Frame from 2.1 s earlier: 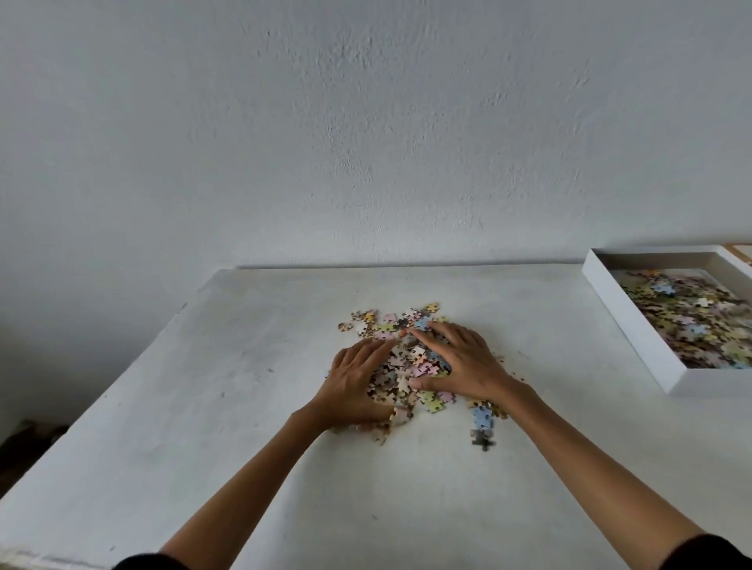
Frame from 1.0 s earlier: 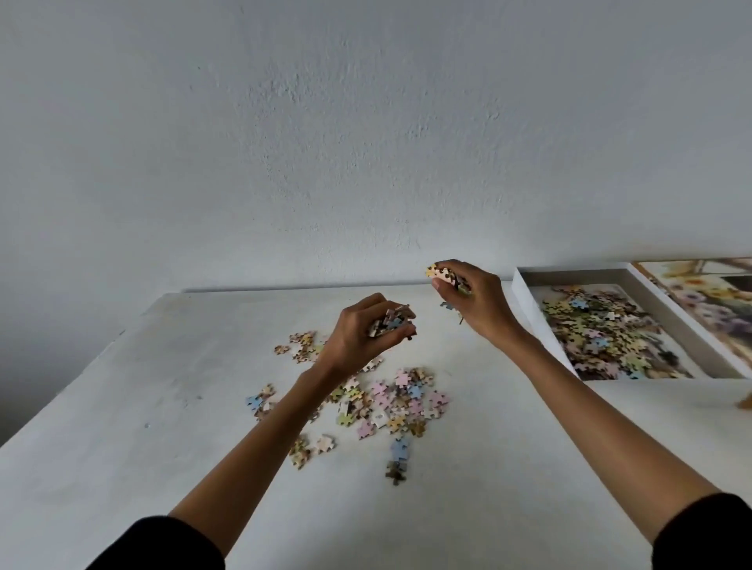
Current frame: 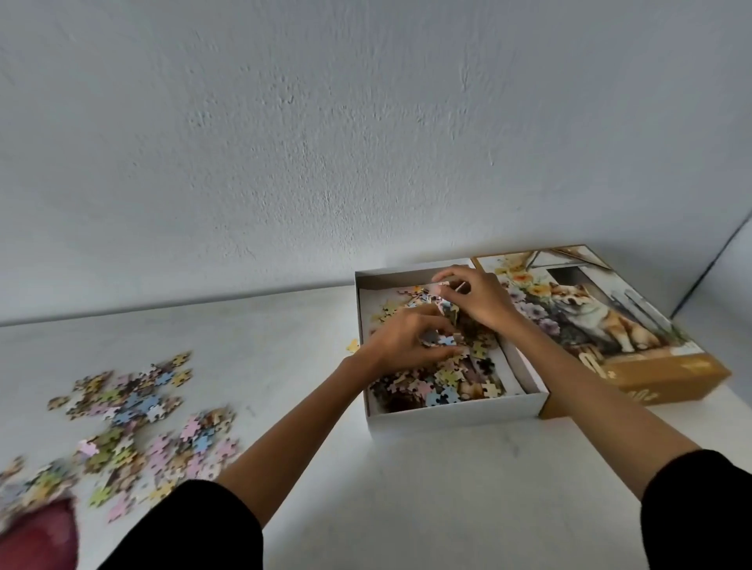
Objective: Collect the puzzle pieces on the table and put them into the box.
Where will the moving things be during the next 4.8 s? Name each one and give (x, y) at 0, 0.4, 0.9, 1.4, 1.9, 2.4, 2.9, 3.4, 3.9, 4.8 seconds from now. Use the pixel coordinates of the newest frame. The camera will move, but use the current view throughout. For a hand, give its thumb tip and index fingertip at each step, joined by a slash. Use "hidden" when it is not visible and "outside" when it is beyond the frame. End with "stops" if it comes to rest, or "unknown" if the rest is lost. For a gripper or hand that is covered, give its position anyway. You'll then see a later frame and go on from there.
handful of puzzle pieces: hidden hidden hidden hidden hidden hidden hidden hidden (77, 466) (58, 461)
handful of puzzle pieces: hidden hidden hidden hidden hidden hidden hidden hidden (120, 458) (167, 417)
left hand: (460, 348)/(455, 333) (448, 357)/(450, 332) (357, 348)/(371, 341) (96, 437)/(112, 414) (65, 475)/(87, 424) outside/(77, 415) (6, 494)/(85, 418) outside/(56, 453) (84, 517)/(115, 400) (69, 463)/(100, 443)
right hand: (433, 287)/(432, 281) (435, 283)/(432, 282) (367, 290)/(363, 282) (180, 395)/(168, 380) (177, 426)/(178, 399) (294, 373)/(334, 336) (146, 444)/(215, 390) outside/(145, 435) (51, 509)/(150, 397) (144, 423)/(149, 402)

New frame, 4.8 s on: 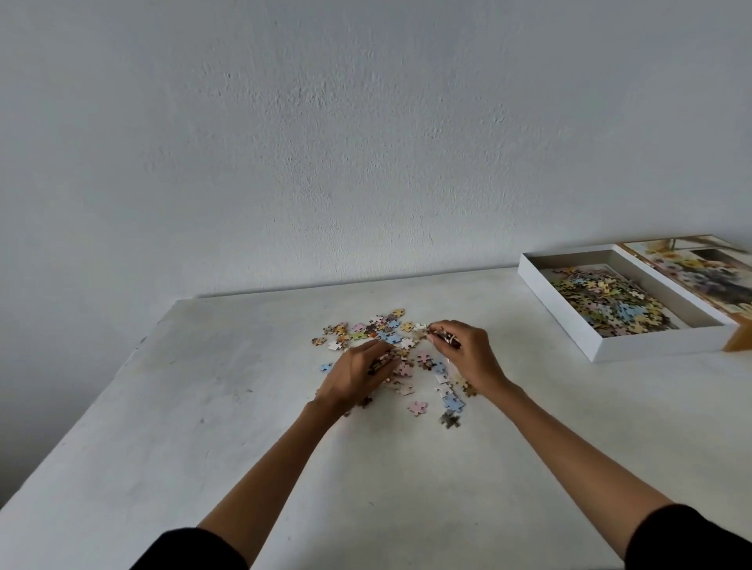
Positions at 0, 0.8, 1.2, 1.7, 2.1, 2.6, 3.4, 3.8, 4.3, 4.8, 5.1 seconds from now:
handful of puzzle pieces: (378, 363) (601, 289) (618, 287) hidden hidden hidden hidden hidden hidden hidden hidden
handful of puzzle pieces: (444, 337) (611, 245) (621, 258) hidden hidden hidden hidden hidden hidden hidden hidden
left hand: (400, 359)/(395, 356) (619, 285)/(607, 283) (638, 285)/(623, 285) (641, 298)/(624, 289) (594, 286)/(587, 281) (431, 329)/(428, 324) (341, 323)/(335, 317) (349, 331)/(355, 321) (373, 389)/(370, 342) (388, 399)/(375, 335) (397, 410)/(380, 339)
right hand: (428, 341)/(425, 329) (599, 246)/(592, 241) (612, 259)/(603, 256) (606, 256)/(601, 259) (584, 248)/(576, 246) (460, 311)/(452, 305) (405, 324)/(399, 308) (381, 336)/(370, 323) (411, 379)/(399, 341) (407, 376)/(399, 330) (412, 394)/(395, 341)

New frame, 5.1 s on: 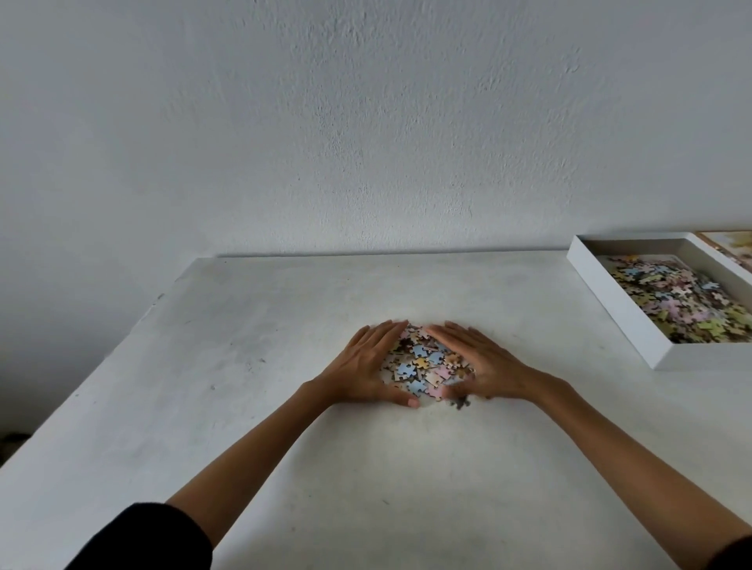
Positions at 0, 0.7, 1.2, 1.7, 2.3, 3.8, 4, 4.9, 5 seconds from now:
handful of puzzle pieces: (402, 365) (398, 357) (419, 331) (616, 277) (718, 296) hidden hidden hidden hidden
handful of puzzle pieces: (447, 365) (443, 348) (481, 307) (668, 244) (718, 256) hidden hidden hidden hidden
left hand: (421, 401)/(407, 319) (417, 364)/(412, 347) (439, 333)/(439, 324) (636, 282)/(631, 276) (746, 309)/(726, 291) (529, 310)/(527, 317) (445, 337)/(440, 333) (423, 383)/(410, 342) (421, 379)/(412, 353)
right hand: (440, 386)/(423, 323) (432, 354)/(425, 336) (457, 316)/(452, 300) (634, 251)/(627, 237) (694, 260)/(684, 256) (548, 282)/(537, 283) (488, 330)/(480, 314) (433, 388)/(419, 344) (431, 381)/(423, 349)

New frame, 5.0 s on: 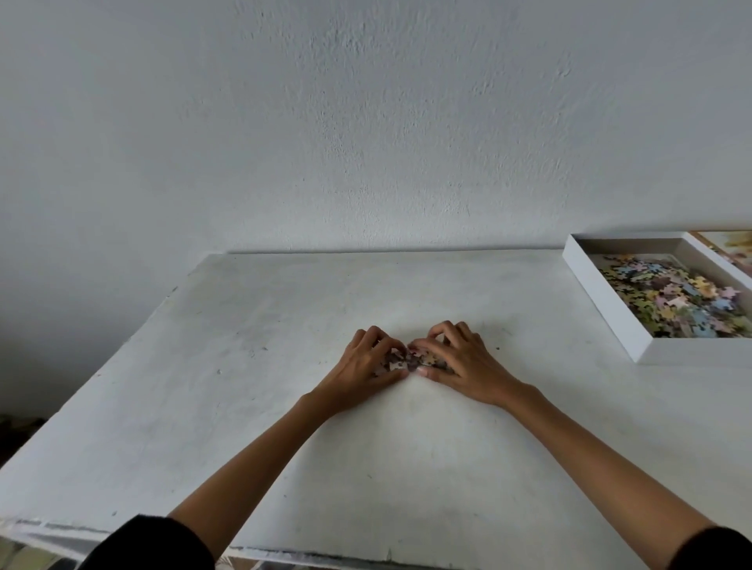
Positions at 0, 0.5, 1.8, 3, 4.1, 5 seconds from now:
handful of puzzle pieces: (395, 360) (393, 364) (673, 254) hidden hidden hidden
handful of puzzle pieces: (428, 358) (446, 350) (720, 234) hidden hidden hidden
small bunch of puzzle pieces: hidden hidden hidden hidden (407, 364) (382, 347)
left hand: (409, 368)/(403, 345) (403, 364)/(397, 356) (695, 258)/(688, 254) (593, 282)/(597, 284) (423, 370)/(415, 349) (385, 342)/(396, 348)
right hand: (417, 370)/(413, 341) (432, 351)/(434, 353) (685, 231)/(679, 230) (615, 250)/(602, 256) (483, 370)/(489, 365) (458, 390)/(451, 369)

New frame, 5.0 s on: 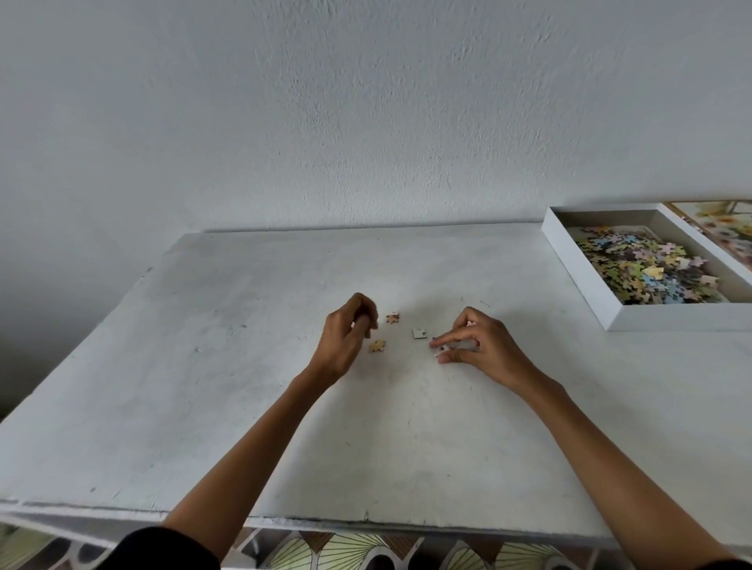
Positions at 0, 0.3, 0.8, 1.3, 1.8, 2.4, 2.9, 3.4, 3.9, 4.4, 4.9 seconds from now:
small bunch of puzzle pieces: (362, 321) (355, 337) (365, 328) (359, 316) (376, 319) (375, 305) (297, 321) (302, 324) (297, 331) (307, 343) (305, 329)
small bunch of puzzle pieces: (472, 330) (471, 330) (475, 321) (454, 326) (474, 320) (443, 330) (435, 309) (383, 326) (366, 303) (385, 332) (378, 323)
left hand: (365, 316)/(376, 321) (383, 331)/(373, 333) (382, 335)/(373, 332) (380, 306)/(387, 303) (403, 322)/(398, 316) (376, 306)/(388, 309) (322, 322)/(328, 317) (328, 340)/(320, 329) (300, 326)/(318, 337) (339, 358)/(339, 342) (315, 322)/(309, 326)
right hand: (436, 361)/(430, 341) (437, 341)/(445, 339) (451, 310)/(450, 319) (437, 321)/(438, 328) (455, 291)/(439, 293) (413, 339)/(414, 325) (428, 275)/(415, 289) (352, 337)/(347, 324) (362, 290)/(354, 308) (350, 350)/(347, 340) (357, 323)/(357, 335)

